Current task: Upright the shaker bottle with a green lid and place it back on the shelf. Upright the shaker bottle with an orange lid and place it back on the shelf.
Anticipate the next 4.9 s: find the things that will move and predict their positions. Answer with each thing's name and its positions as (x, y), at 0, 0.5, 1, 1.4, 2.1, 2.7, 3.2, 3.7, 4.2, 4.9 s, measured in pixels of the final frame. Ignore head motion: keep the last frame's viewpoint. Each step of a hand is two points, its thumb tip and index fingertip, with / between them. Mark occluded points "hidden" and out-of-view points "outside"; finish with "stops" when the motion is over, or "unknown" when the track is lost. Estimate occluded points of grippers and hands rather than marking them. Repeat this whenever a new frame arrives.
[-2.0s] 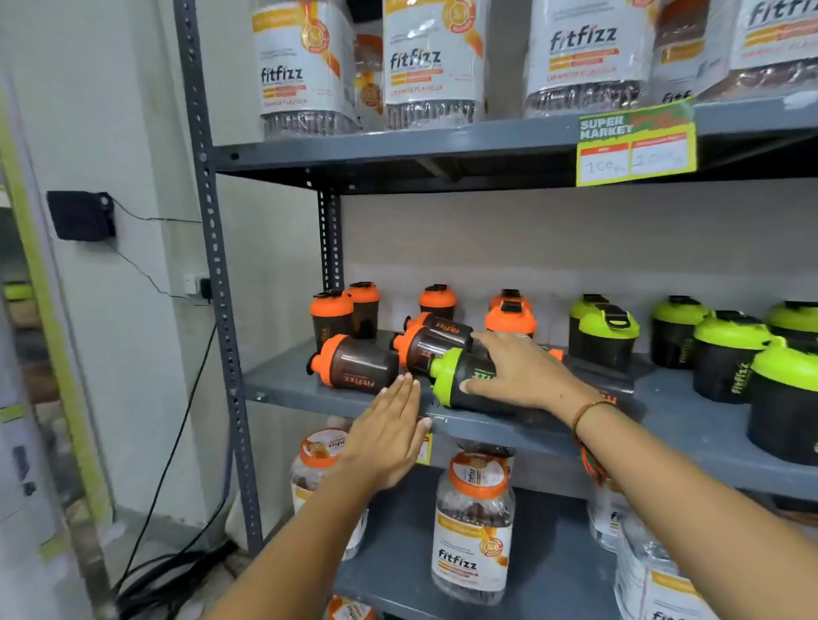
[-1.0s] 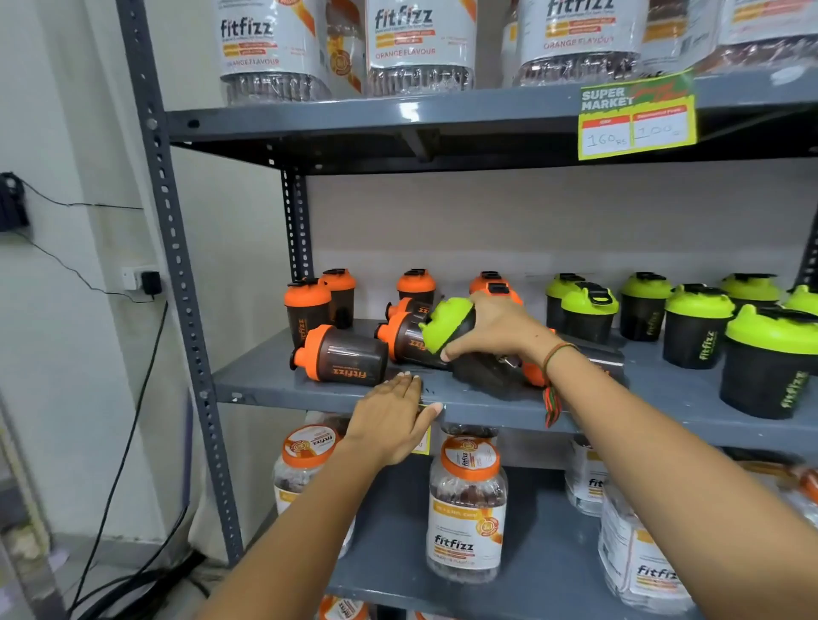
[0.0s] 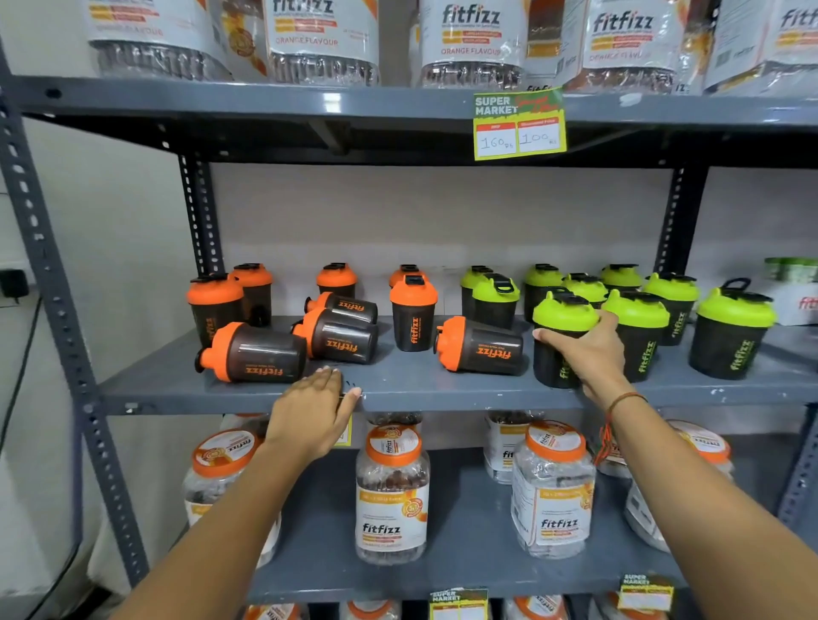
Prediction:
orange-lidded black shaker bottle: (481, 348) (481, 348) (474, 345) (467, 348) (436, 325) (424, 336) (426, 329) stops
left hand: (355, 390)/(335, 370) (354, 389)/(335, 370) (354, 390)/(335, 368) (355, 390)/(335, 370) (355, 390)/(336, 368) (356, 389)/(336, 366) (298, 361)/(283, 332) (173, 373)/(159, 345) (189, 374)/(192, 355) (185, 375)/(193, 353)
right hand: (535, 329)/(592, 314) (537, 306)/(601, 273) (469, 376)/(471, 319) (456, 379)/(462, 335) (409, 325)/(448, 303) (395, 341)/(445, 317) (367, 276)/(403, 232) (305, 263)/(316, 239) (327, 304)/(334, 289) (311, 319)/(329, 299)

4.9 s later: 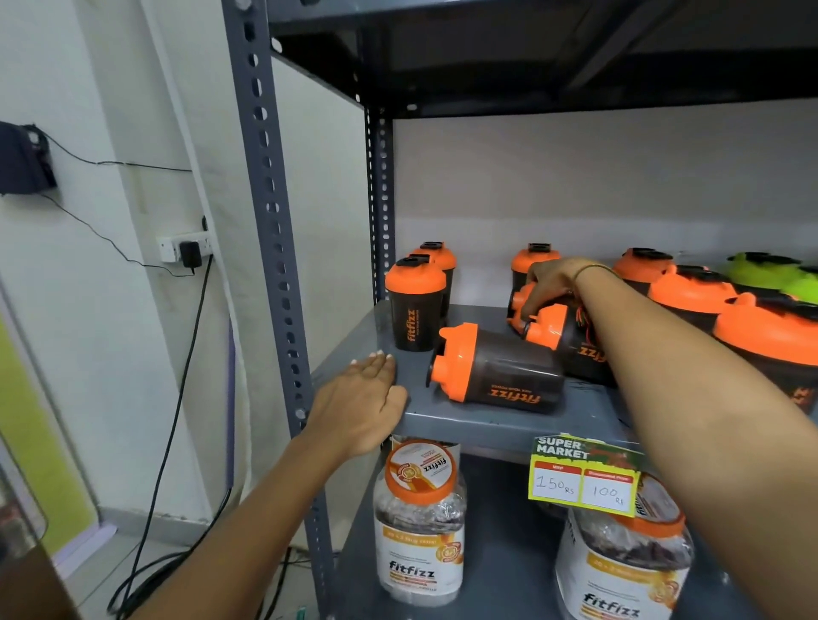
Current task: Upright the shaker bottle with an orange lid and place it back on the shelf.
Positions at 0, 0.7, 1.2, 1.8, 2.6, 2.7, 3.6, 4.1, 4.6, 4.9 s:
orange-lidded black shaker bottle: (543, 303) (546, 280) (549, 289) (559, 291) stops
orange-lidded black shaker bottle: (575, 341) (575, 341) (575, 341) (575, 341) (590, 342) (587, 335) (600, 351) (611, 354) stops
left hand: (399, 383)/(393, 352) (399, 382)/(392, 354) (399, 382)/(392, 354) (399, 382)/(391, 355) (400, 380)/(392, 354) (401, 380)/(393, 354) (399, 380)/(391, 353) (397, 382)/(390, 356) (388, 390)/(380, 361) (390, 390)/(379, 361)
right hand: (521, 317)/(535, 290) (523, 259)/(550, 262) (526, 273)/(567, 279) (552, 254)/(572, 226) (567, 361)/(585, 335) (567, 354)/(589, 334) (572, 361)/(622, 320) (590, 306)/(663, 244) (435, 407)/(443, 315) (456, 404)/(450, 327)

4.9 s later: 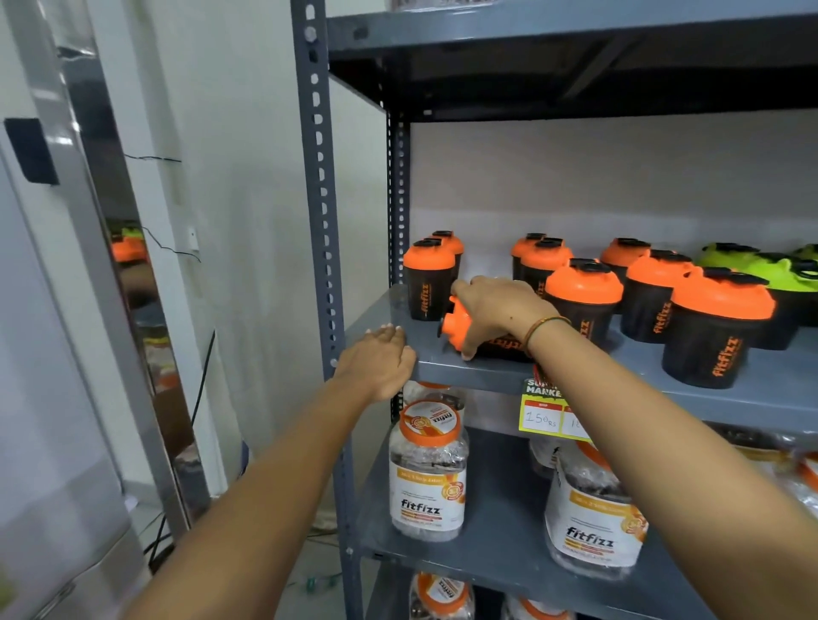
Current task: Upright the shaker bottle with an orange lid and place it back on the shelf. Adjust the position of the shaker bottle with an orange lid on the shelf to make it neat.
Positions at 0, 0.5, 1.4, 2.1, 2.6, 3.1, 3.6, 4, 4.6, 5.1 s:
orange-lidded black shaker bottle: (583, 304) (583, 304) (583, 304) (583, 304) (582, 314) (556, 316) (550, 316) stops
orange-lidded black shaker bottle: (486, 331) (451, 292) (435, 301) (436, 303) (433, 302) (421, 303) stops
left hand: (408, 345)/(398, 325) (409, 344)/(399, 324) (408, 345)/(397, 324) (465, 316)/(405, 289) (462, 325)/(422, 307) (450, 327)/(410, 316) (450, 326)/(409, 314) (446, 319)/(375, 298) (504, 360)/(492, 334) (510, 360)/(496, 335)
right hand: (462, 355)/(458, 296) (421, 289)/(449, 239) (408, 291)/(457, 245) (569, 276)/(650, 235) (550, 339)/(597, 315) (525, 341)/(572, 325) (519, 340)/(565, 323) (536, 334)/(580, 291) (603, 335)/(593, 312) (580, 273)/(588, 255)

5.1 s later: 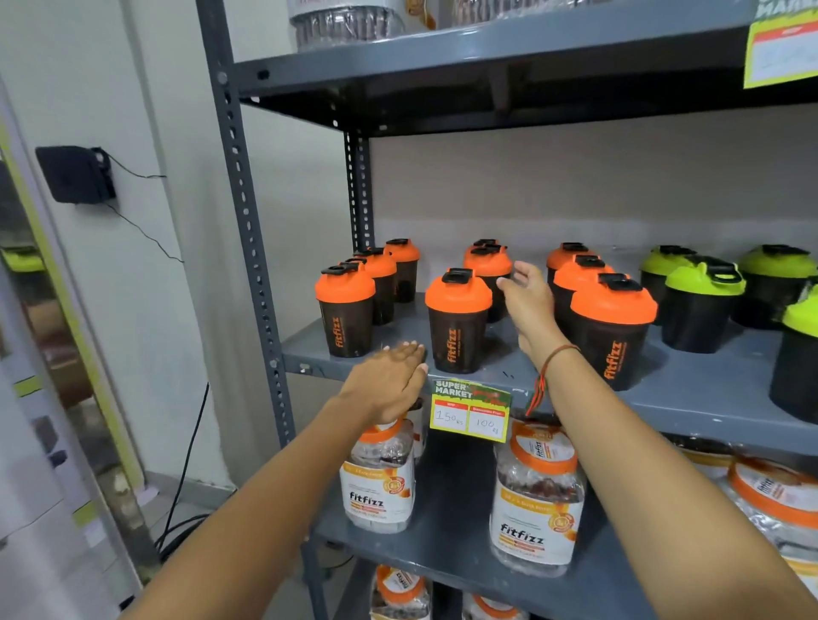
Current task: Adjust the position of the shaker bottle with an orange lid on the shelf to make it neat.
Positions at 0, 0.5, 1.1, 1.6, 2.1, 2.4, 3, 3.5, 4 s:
left hand: (422, 363)/(420, 340) (421, 366)/(423, 343) (423, 366)/(424, 343) (422, 365)/(424, 342) (423, 365)/(423, 344) (422, 365)/(422, 344) (424, 365)/(422, 344) (424, 367)/(424, 346) (466, 336)/(448, 314)
right hand: (500, 280)/(514, 262) (474, 290)/(507, 279) (475, 303)/(492, 291) (472, 310)/(484, 292) (477, 308)/(520, 288) (505, 282)/(498, 288) (444, 357)/(467, 315) (448, 355)/(483, 312) (554, 344)/(590, 294)

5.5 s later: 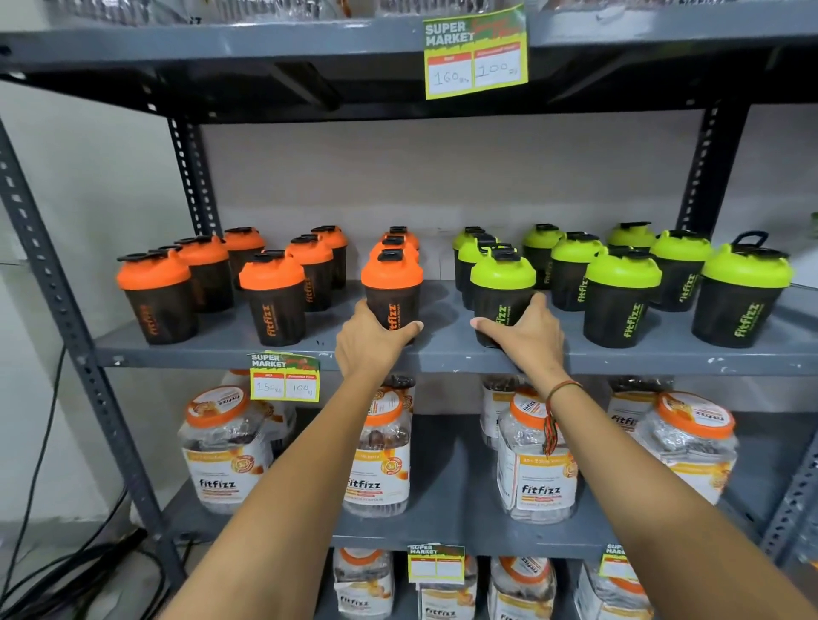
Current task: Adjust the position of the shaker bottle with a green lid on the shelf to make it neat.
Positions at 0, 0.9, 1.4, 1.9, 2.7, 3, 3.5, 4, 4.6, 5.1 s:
left hand: (420, 320)/(375, 310) (420, 321)/(374, 310) (457, 295)/(351, 265) (660, 317)/(574, 269) (657, 326)/(591, 312) (652, 327)/(590, 311) (654, 325)/(591, 311) (660, 326)/(592, 313) (672, 327)/(590, 307) (640, 327)/(577, 318)
right hand: (473, 318)/(522, 310) (460, 318)/(509, 311) (522, 299)/(563, 270) (725, 295)/(781, 264) (696, 312)/(748, 311) (694, 316)/(745, 310) (694, 316)/(745, 312) (696, 316)/(746, 311) (700, 316)/(752, 304) (726, 280)/(780, 256)

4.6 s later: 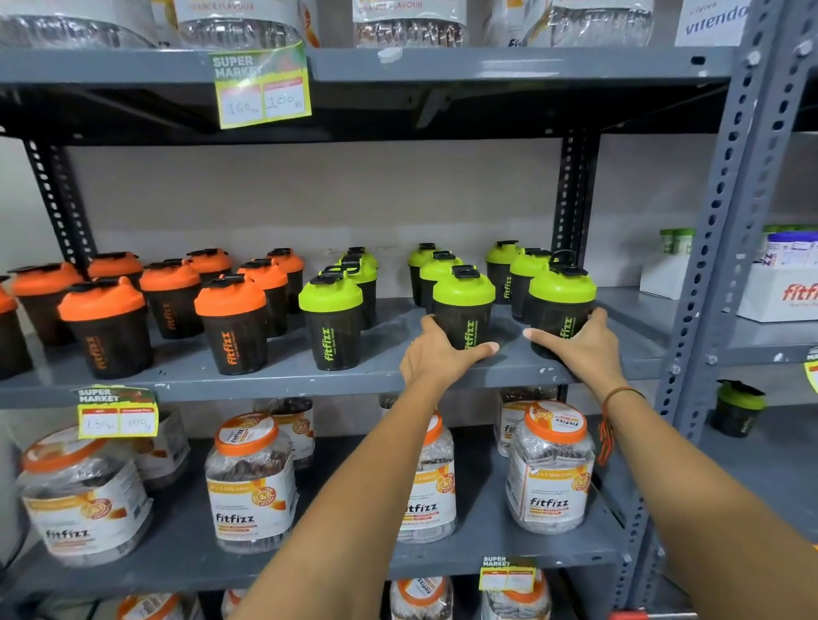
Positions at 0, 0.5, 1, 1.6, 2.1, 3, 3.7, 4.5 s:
orange-lidded black shaker bottle: (12, 335) (12, 335) (12, 335) (12, 335) (12, 335) (12, 335) (12, 335) (28, 327)
left hand: (498, 341)/(438, 324) (432, 345)/(392, 337) (241, 336)/(178, 323) (257, 354)/(220, 348) (260, 353)/(223, 351) (229, 353)/(179, 337) outside outside
right hand: (528, 329)/(579, 316) (509, 297)/(557, 273) (313, 352)/(373, 312) (309, 353)/(359, 338) (317, 353)/(362, 339) (313, 331)/(389, 305) (37, 325)/(112, 273) (76, 357)/(137, 345)

